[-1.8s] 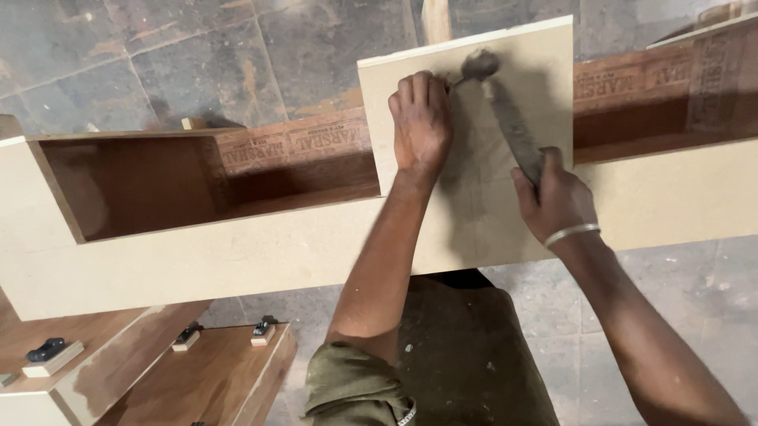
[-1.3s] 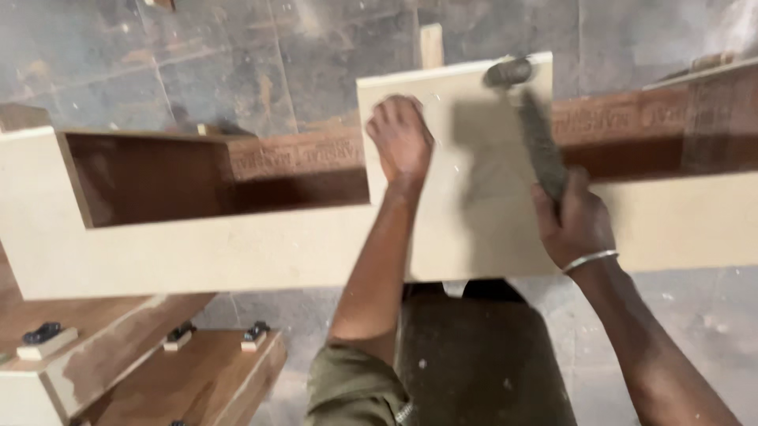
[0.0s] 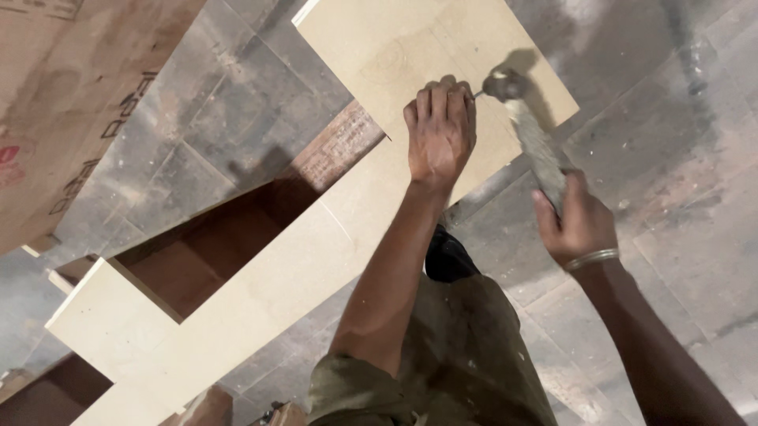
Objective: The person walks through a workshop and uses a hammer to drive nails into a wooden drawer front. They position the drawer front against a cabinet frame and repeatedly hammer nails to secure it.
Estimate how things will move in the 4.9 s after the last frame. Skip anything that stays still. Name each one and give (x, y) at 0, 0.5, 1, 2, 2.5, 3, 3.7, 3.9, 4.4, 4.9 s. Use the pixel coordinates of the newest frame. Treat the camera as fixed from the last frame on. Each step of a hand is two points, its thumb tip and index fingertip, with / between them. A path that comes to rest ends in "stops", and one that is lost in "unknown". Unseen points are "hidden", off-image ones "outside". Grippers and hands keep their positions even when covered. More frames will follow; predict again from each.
ball-peen hammer: (534, 146) (561, 139) (574, 152) (556, 92) (605, 103) (549, 59) (591, 37) (538, 41) (516, 16) (510, 9)
long steel nail: (476, 95) (478, 103) (504, 100) (470, 54) (468, 50) (444, 46) (435, 43) (437, 39) (430, 1) (428, 6)
left hand: (470, 106)/(463, 88) (471, 107)/(465, 92) (495, 108)/(489, 91) (459, 63)/(453, 48) (456, 61)/(448, 44) (430, 70)/(423, 48) (433, 65)/(419, 46) (432, 59)/(419, 47) (424, 20)/(411, 6) (425, 18)/(409, 8)
right hand: (539, 195)/(563, 174) (563, 197)/(587, 185) (563, 208)/(590, 194) (538, 159)/(562, 147) (557, 158)/(592, 138) (554, 117)/(578, 99) (571, 100)/(591, 57) (565, 91)/(584, 54) (537, 65)/(557, 33) (540, 54)/(563, 21)

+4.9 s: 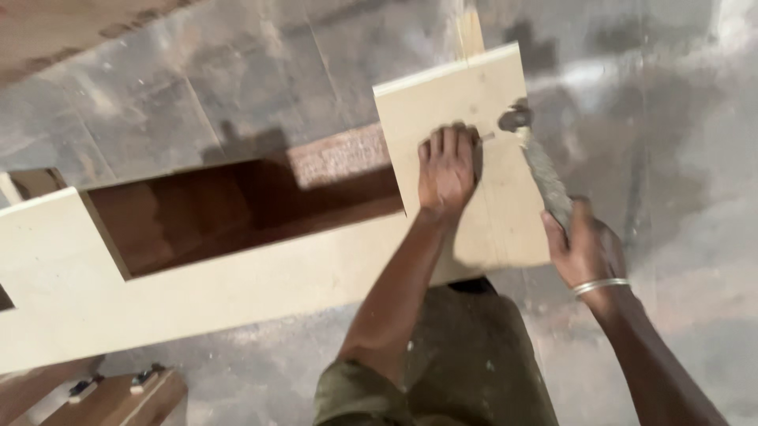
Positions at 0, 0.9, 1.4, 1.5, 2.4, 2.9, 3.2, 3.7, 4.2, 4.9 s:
ball-peen hammer: (540, 172) (570, 138) (577, 114) (574, 104) (580, 77) outside outside outside outside outside
long steel nail: (484, 137) (466, 110) (471, 101) (478, 91) (494, 84) (480, 76) outside outside outside outside
left hand: (478, 144)/(470, 130) (460, 123)/(452, 111) (462, 115)/(454, 103) (469, 108)/(462, 95) (482, 108)/(469, 90) (475, 93)/(458, 81) outside outside outside outside
right hand: (546, 217)/(571, 201) (557, 198)/(584, 176) (573, 165)/(595, 149) (578, 150)/(599, 138) (619, 108)/(628, 73) outside outside outside outside outside

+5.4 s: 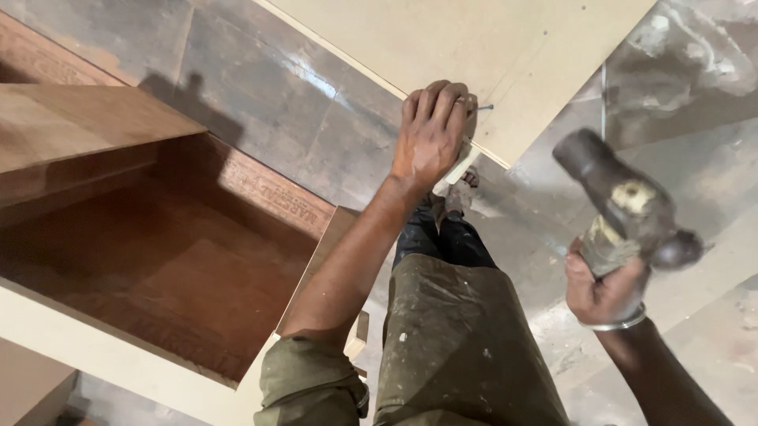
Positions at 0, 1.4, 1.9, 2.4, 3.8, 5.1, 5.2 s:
ball-peen hammer: (616, 231) (637, 142) (587, 112) (649, 96) (696, 48) (674, 30) (715, 30)
long steel nail: (483, 108) (529, 50) (541, 33) (540, 24) outside outside outside
left hand: (463, 122)/(465, 97) (513, 62)/(512, 41) (520, 52)/(527, 21) (519, 49)/(521, 16) outside outside outside
right hand: (560, 242)/(583, 218) (599, 190)/(632, 175) (586, 165)/(622, 144) (611, 158)/(643, 145) (660, 117)/(692, 101) (668, 88)/(709, 66) (684, 104)/(730, 80)

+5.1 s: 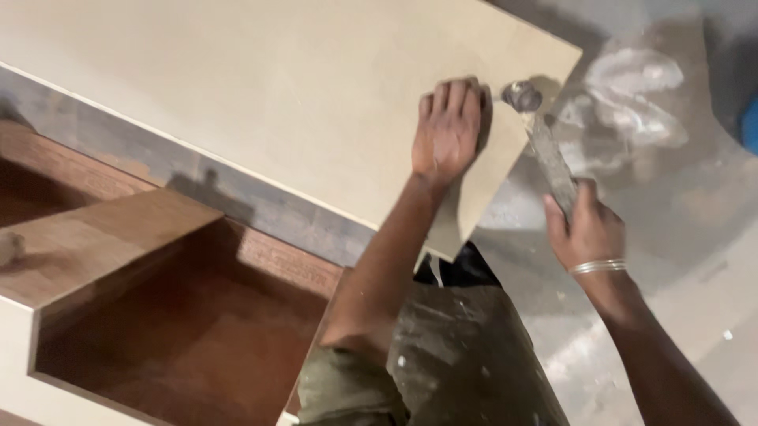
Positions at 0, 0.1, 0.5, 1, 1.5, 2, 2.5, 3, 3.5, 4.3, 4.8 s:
ball-peen hammer: (547, 156) (573, 159) (602, 150) (490, 203) (168, 117) outside outside outside outside outside outside
long steel nail: (495, 99) (499, 100) (495, 98) (416, 104) outside outside outside outside outside outside outside
left hand: (487, 110)/(481, 93) (483, 113)/(478, 95) (478, 123)/(475, 96) (391, 112)/(392, 86) outside outside outside outside outside outside outside
right hand: (552, 200)/(581, 181) (562, 217)/(594, 195) (568, 213)/(594, 202) (458, 236)/(468, 249) (166, 159)/(189, 163) outside outside outside outside outside outside

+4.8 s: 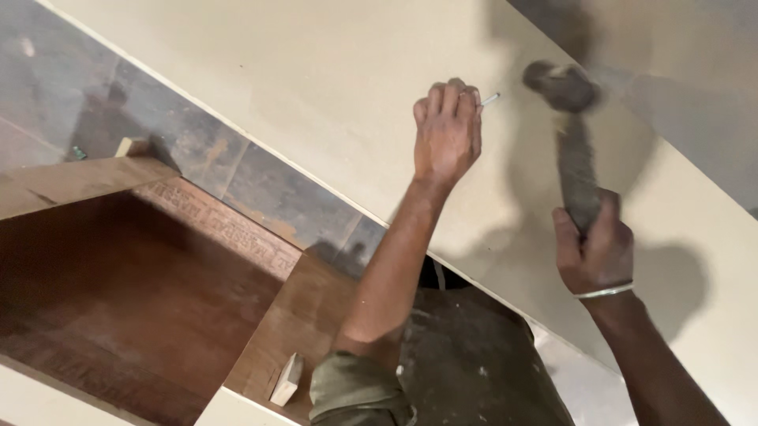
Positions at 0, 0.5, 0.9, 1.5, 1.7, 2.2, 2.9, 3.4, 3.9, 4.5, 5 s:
ball-peen hammer: (574, 156) (566, 164) (397, 127) outside outside outside outside outside outside outside outside
long steel nail: (489, 101) (459, 100) (194, 7) outside outside outside outside outside outside outside outside
left hand: (477, 112)/(474, 97) (440, 114)/(443, 96) (190, 20)/(179, 8) outside outside outside outside outside outside outside outside
right hand: (559, 218)/(587, 198) (526, 213)/(539, 213) (384, 169)/(396, 173) outside outside outside outside outside outside outside outside

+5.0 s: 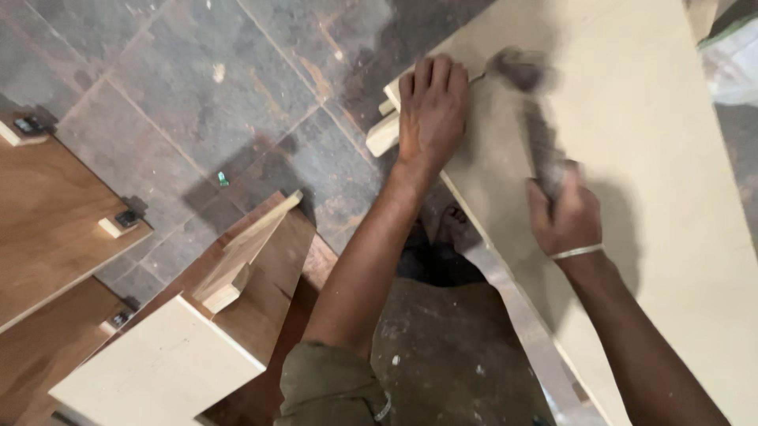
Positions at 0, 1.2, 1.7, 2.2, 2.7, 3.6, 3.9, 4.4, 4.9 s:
ball-peen hammer: (539, 133) (575, 116) (637, 86) (656, 88) (691, 95) (641, 74) (704, 50) (654, 43) (731, 75)
long steel nail: (476, 78) (515, 69) (536, 31) (539, 30) (562, 26) (589, 13) outside outside outside
left hand: (461, 91)/(460, 76) (509, 77)/(500, 63) (529, 42)/(522, 32) (531, 41)/(526, 28) (551, 36)/(545, 22) (581, 24)/(572, 8) outside (586, 2)/outside outside
right hand: (538, 185)/(560, 168) (586, 172)/(611, 165) (613, 153)/(635, 147) (631, 157)/(657, 141) (655, 155)/(668, 156) (641, 135)/(671, 121) (667, 120)/(682, 127) (647, 112)/(680, 97) (684, 139)/(701, 146)

